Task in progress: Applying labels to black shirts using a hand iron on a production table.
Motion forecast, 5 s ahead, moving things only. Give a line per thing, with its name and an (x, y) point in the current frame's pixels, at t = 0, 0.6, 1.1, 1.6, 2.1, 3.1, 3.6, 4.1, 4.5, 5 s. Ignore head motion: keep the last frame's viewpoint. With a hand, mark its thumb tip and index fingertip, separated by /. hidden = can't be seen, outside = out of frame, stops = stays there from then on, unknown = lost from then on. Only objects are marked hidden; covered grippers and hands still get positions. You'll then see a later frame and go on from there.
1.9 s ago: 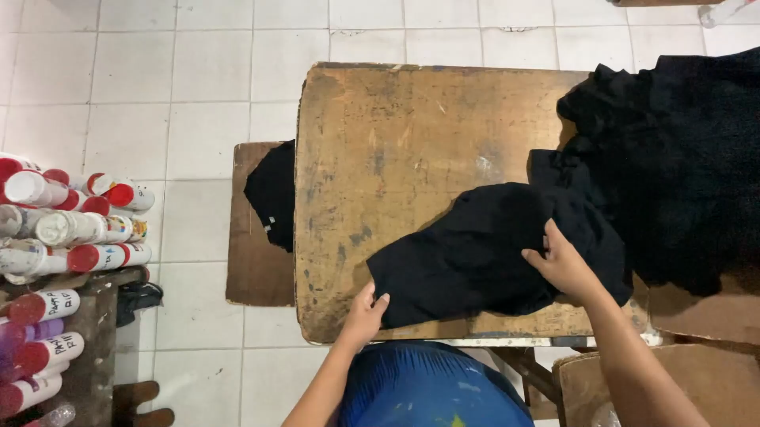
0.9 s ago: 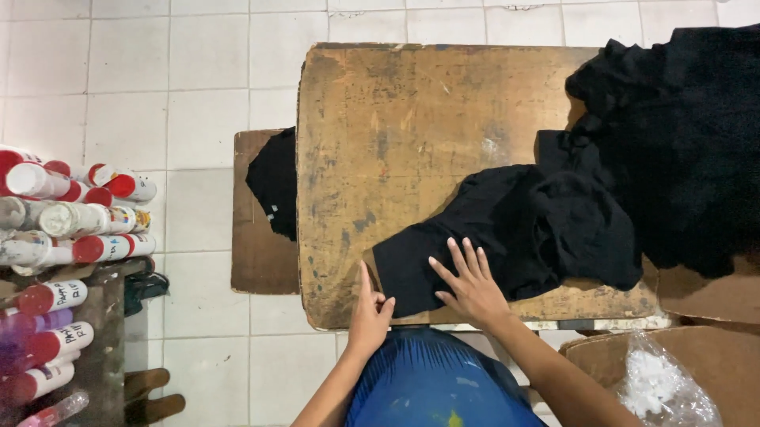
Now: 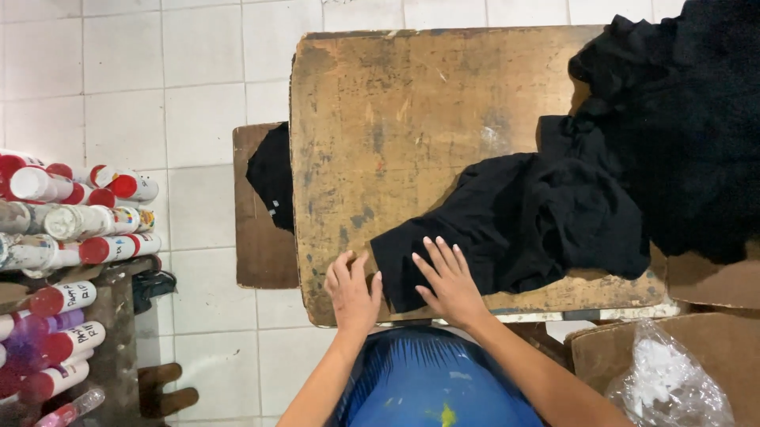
left hand: (377, 277)/(366, 258) (386, 282)/(382, 272) (391, 287)/(380, 261) (384, 278)/(367, 253) (387, 273)/(362, 250) (414, 301)/(415, 288) (386, 290)/(392, 277) (398, 294)/(396, 282) (397, 284)/(397, 280) (418, 277)/(410, 279)
right hand: (417, 287)/(413, 255) (509, 238)/(545, 216) (534, 220)/(545, 226) (547, 217)/(553, 222) (554, 219)/(575, 207) (422, 287)/(424, 265) (445, 257)/(438, 244) (448, 265)/(447, 234) (407, 289)/(417, 290) (425, 285)/(425, 277)

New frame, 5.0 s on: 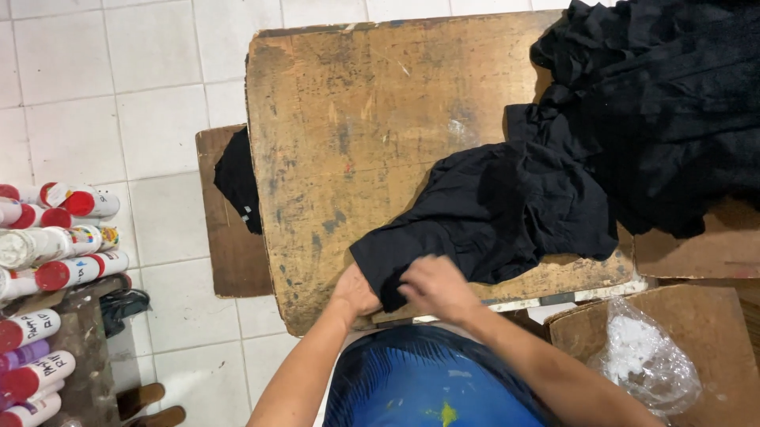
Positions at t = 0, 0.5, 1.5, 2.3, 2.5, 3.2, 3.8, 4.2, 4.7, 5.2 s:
left hand: (395, 281)/(388, 283) (394, 287)/(388, 284) (399, 289)/(396, 275) (397, 292)/(394, 270) (392, 299)/(390, 275) (381, 295)/(386, 265) (405, 282)/(412, 253) (403, 286)/(385, 246) (383, 311)/(355, 253) (380, 311)/(348, 253)
right hand: (403, 288)/(403, 280) (439, 272)/(432, 240) (445, 251)/(439, 225) (427, 278)/(415, 252) (419, 281)/(411, 251) (417, 262)/(407, 237) (425, 246)/(413, 232) (415, 289)/(411, 249) (392, 302)/(385, 263) (388, 308)/(379, 269)

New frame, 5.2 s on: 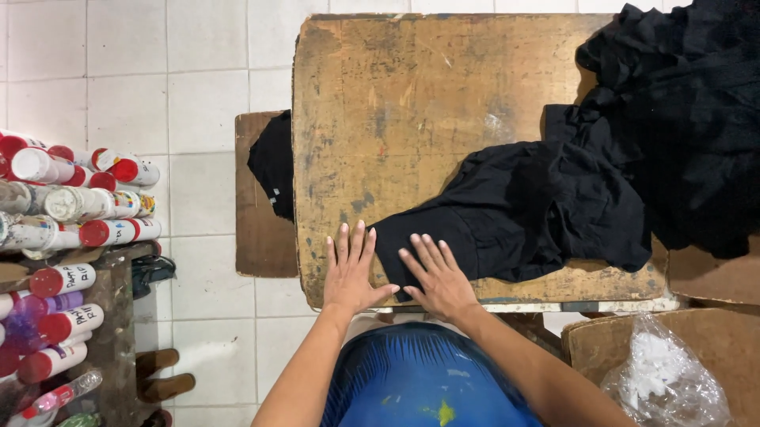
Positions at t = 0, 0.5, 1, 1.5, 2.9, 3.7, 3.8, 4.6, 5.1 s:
small white printed label: hidden hidden hidden hidden hidden (660, 420) (670, 424) (469, 314) (406, 305)
left hand: (398, 291)/(373, 232) (407, 291)/(403, 245) (365, 297)/(333, 262) (380, 303)/(378, 271) (458, 348)/(454, 309) (458, 319)/(468, 293) (459, 318)/(470, 292) (466, 323)/(453, 345) (403, 307)/(401, 324)
right hand: (405, 291)/(401, 252) (414, 288)/(416, 247) (435, 299)/(439, 260) (493, 356)/(499, 338) (624, 395)/(647, 392) (672, 426)/outside (674, 426)/outside (492, 343)/(486, 348) (413, 317)/(414, 325)

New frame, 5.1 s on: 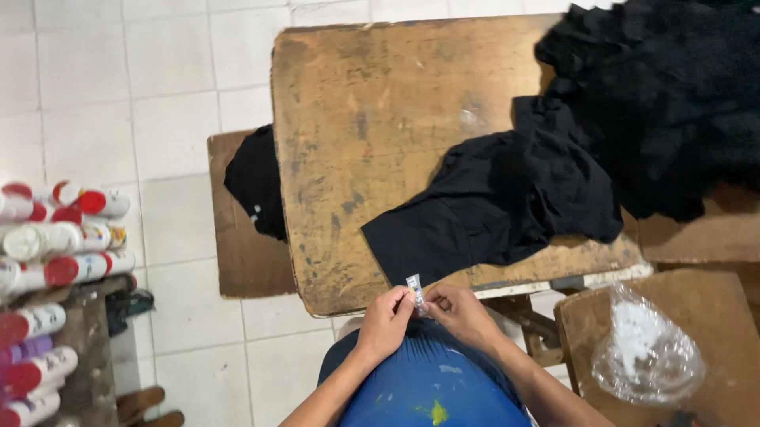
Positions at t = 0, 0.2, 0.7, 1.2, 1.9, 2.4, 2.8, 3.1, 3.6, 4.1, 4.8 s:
small white printed label: (416, 292) (420, 269) (407, 245) stops
left hand: (413, 293)/(414, 311) (406, 289)/(402, 275) (384, 296)/(378, 283) (390, 292)/(386, 263) (422, 275)/(398, 238) (422, 275)/(396, 239) (422, 275)/(397, 239) (421, 276)/(396, 239) (368, 285)/(352, 258) (395, 288)/(395, 262) (388, 293)/(389, 267)
right hand: (423, 304)/(424, 311) (427, 283)/(430, 289) (415, 254)/(421, 261) (417, 252)/(407, 234) (415, 257)/(403, 238) stops

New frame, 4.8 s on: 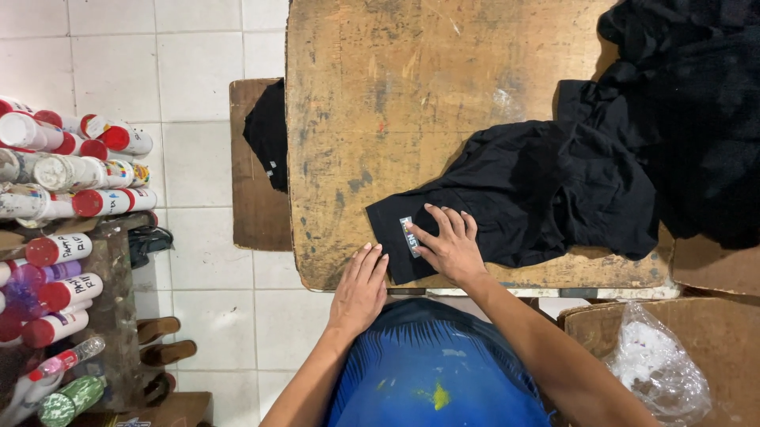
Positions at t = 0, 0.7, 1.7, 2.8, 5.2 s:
left hand: (382, 281)/(387, 256) (381, 282)/(387, 255) (356, 272)/(358, 249) (396, 267)/(408, 241) (397, 274)/(411, 247)

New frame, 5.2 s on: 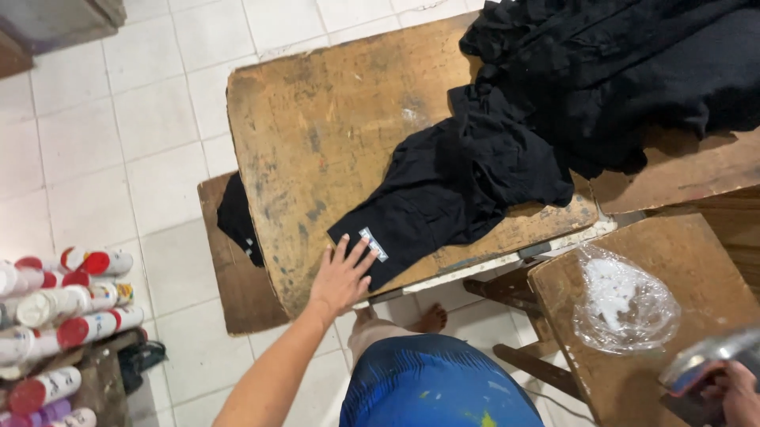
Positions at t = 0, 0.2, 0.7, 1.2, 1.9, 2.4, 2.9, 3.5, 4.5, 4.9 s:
hand iron: hidden (593, 324) (411, 278) (409, 279) (398, 275) (394, 269) (391, 268) (382, 254) stops
left hand: (370, 277)/(376, 250) (369, 278)/(374, 250) (364, 278)/(371, 249) (363, 277)/(370, 248) (356, 270)/(360, 235) (355, 269)/(358, 234) (354, 271)/(355, 236) (341, 269)/(336, 238) stops

